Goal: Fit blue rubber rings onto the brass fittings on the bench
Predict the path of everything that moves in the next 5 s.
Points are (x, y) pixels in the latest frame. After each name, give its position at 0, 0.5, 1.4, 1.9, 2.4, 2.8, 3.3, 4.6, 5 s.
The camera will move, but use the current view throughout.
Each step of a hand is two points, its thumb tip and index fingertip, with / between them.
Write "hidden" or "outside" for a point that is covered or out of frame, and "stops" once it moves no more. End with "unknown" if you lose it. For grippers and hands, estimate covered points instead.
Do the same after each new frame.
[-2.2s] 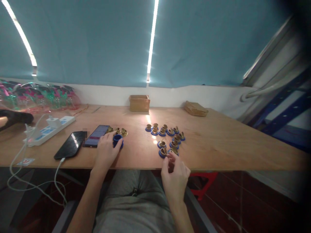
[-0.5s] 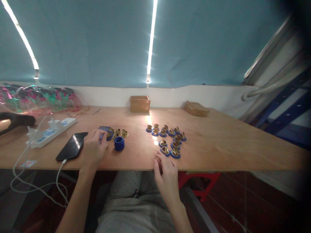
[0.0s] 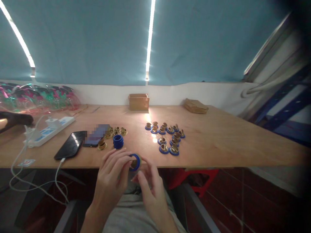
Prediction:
blue rubber ring: (135, 162) (136, 172) (144, 171) (143, 176) (143, 170) (143, 173) (138, 179) (143, 168) (134, 166)
brass fitting: (133, 164) (136, 174) (144, 175) (143, 181) (144, 171) (142, 173) (139, 177) (143, 175) (134, 164)
left hand: (128, 161)/(133, 160) (129, 176)/(137, 171) (137, 174)/(134, 163) (135, 174)/(133, 167) (141, 176)/(145, 170) (141, 177)/(140, 161) (139, 185)/(141, 162) (137, 172)/(143, 164) (137, 171)/(135, 156)
right hand: (139, 172)/(140, 158) (143, 177)/(137, 162) (151, 170)/(145, 162) (147, 175)/(139, 174) (148, 166)/(143, 166) (147, 167)/(141, 166) (144, 178)/(134, 170) (149, 169)/(143, 168) (145, 169)/(140, 159)

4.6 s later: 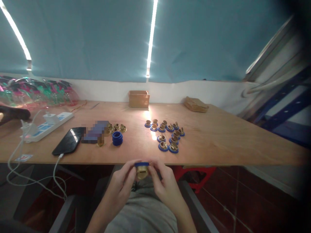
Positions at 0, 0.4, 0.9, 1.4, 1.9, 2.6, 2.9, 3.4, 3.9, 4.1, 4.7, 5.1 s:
blue rubber ring: (142, 165) (133, 163) (134, 166) (127, 163) (125, 158) (125, 157) (124, 159) (134, 168) (135, 173) (137, 175) (137, 177) (138, 179)
brass fitting: (142, 172) (133, 161) (134, 165) (127, 161) (127, 161) (126, 162) (127, 164) (134, 167) (138, 172) (138, 175) (138, 177) (140, 179)
left hand: (136, 169)/(142, 161) (136, 168)/(134, 153) (135, 172)/(133, 155) (130, 169)/(128, 154) (124, 160)/(129, 154) (123, 159)/(126, 154) (122, 161)/(126, 156) (138, 173)/(129, 156) (138, 179)/(137, 165) (139, 180)/(139, 167) (137, 180)/(140, 170) (139, 183)/(143, 170)
right hand: (148, 166)/(142, 165) (144, 166)/(139, 156) (139, 142)/(140, 138) (143, 165)/(136, 158) (144, 162)/(143, 159) (143, 164)/(143, 161) (141, 166)/(138, 164) (152, 163)/(149, 165) (153, 164)/(149, 173) (146, 167)/(146, 176) (151, 164)/(152, 178) (145, 169)/(148, 179)

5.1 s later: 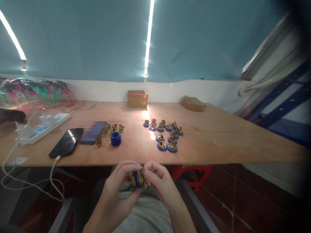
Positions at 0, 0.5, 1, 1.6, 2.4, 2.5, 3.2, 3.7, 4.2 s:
left hand: (138, 184)/(141, 171) (142, 188)/(141, 167) (141, 188)/(143, 170) (141, 189)/(145, 170) (133, 186)/(139, 172) (132, 186)/(138, 174) (133, 181)/(142, 171) (130, 183)/(141, 173) (137, 184)/(142, 167)
right hand: (144, 169)/(147, 179) (144, 177)/(149, 180) (148, 180)/(148, 182) (145, 180)/(147, 185) (139, 185)/(139, 189) (139, 185)/(139, 190) (138, 187)/(131, 191) (140, 188)/(130, 194) (135, 181)/(142, 175)

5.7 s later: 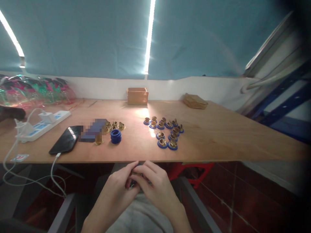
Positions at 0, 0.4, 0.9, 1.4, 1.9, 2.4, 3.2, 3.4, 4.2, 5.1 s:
blue rubber ring: hidden (156, 154) (158, 144) (158, 142) (160, 144) stops
brass fitting: hidden (156, 152) (159, 142) stops
brass fitting: (98, 140) (98, 140) (98, 140) (98, 140) (97, 139) (102, 149) (110, 156) (119, 159) (132, 164) (132, 166)
blue rubber ring: (116, 133) (116, 133) (116, 133) (116, 133) (116, 133) (116, 133) (119, 133) (127, 153) (131, 162) (134, 162)
brass fitting with blue ring: (162, 144) (162, 144) (164, 135) stops
brass fitting with blue ring: (161, 135) (161, 135) (158, 130) stops
left hand: (133, 182)/(140, 163) (136, 172)/(138, 162) (135, 171)/(138, 165) (109, 153)/(109, 149) (102, 139)/(99, 133) (109, 149)/(105, 145) (119, 158)/(114, 149) (127, 161)/(123, 150) (129, 165)/(132, 153) (130, 162)/(135, 153)
right hand: (134, 174)/(132, 177) (158, 152)/(156, 150) (161, 140)/(159, 139) (158, 143)/(155, 140) (144, 150)/(140, 148) (136, 147)/(133, 144) (122, 139)/(120, 137) (131, 161)/(128, 159) (134, 172)/(131, 165) (141, 163)/(135, 158)

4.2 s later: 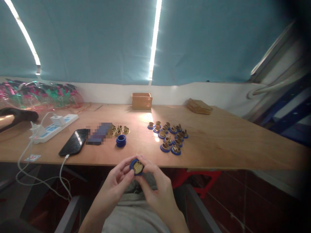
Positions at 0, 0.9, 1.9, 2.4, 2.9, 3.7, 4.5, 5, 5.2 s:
brass fitting: (138, 168) (138, 170) (141, 174) (141, 174) (140, 171) (142, 169) (143, 171) (135, 163) (135, 163)
blue rubber ring: (136, 166) (139, 167) (141, 170) (141, 172) (139, 171) (141, 171) (142, 167) (135, 165) (135, 165)
left hand: (134, 170)/(137, 157) (135, 166)/(140, 157) (138, 168)/(143, 164) (139, 168)/(144, 166) (138, 166)/(142, 164) (144, 173)/(143, 164) (138, 166)/(141, 160) (138, 166)/(134, 155) (137, 165)/(134, 156)
right hand: (139, 176)/(137, 169) (146, 167)/(140, 162) (148, 170)/(144, 171) (148, 171)/(145, 173) (146, 165)/(142, 173) (147, 166)/(145, 175) (151, 168)/(143, 166) (149, 148)/(146, 144) (144, 141)/(144, 140)

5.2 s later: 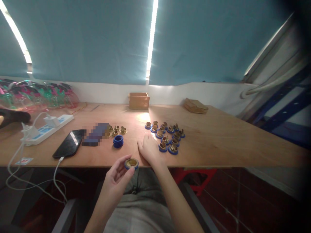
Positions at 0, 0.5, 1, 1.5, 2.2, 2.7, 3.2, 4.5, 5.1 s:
brass fitting: (132, 163) (126, 161) (125, 160) (128, 161) (133, 166) (138, 171) (139, 178) stops
blue rubber ring: (132, 165) (127, 163) (125, 162) (128, 163) (133, 168) (136, 172) (137, 179) stops
left hand: (134, 165)/(131, 156) (128, 160)/(128, 154) (124, 159)/(125, 153) (126, 161)/(128, 154) (138, 174)/(131, 159) (139, 179)/(137, 166) (138, 180)/(139, 174) (137, 183)/(143, 175) (136, 183)/(140, 174)
right hand: (141, 140)/(141, 140) (141, 159)/(137, 150) (140, 165)/(139, 154) (141, 166)/(139, 161) (151, 163)/(147, 164) (148, 170)/(145, 173) (150, 170)/(149, 174) (146, 173)/(147, 180) (152, 172)/(152, 179)

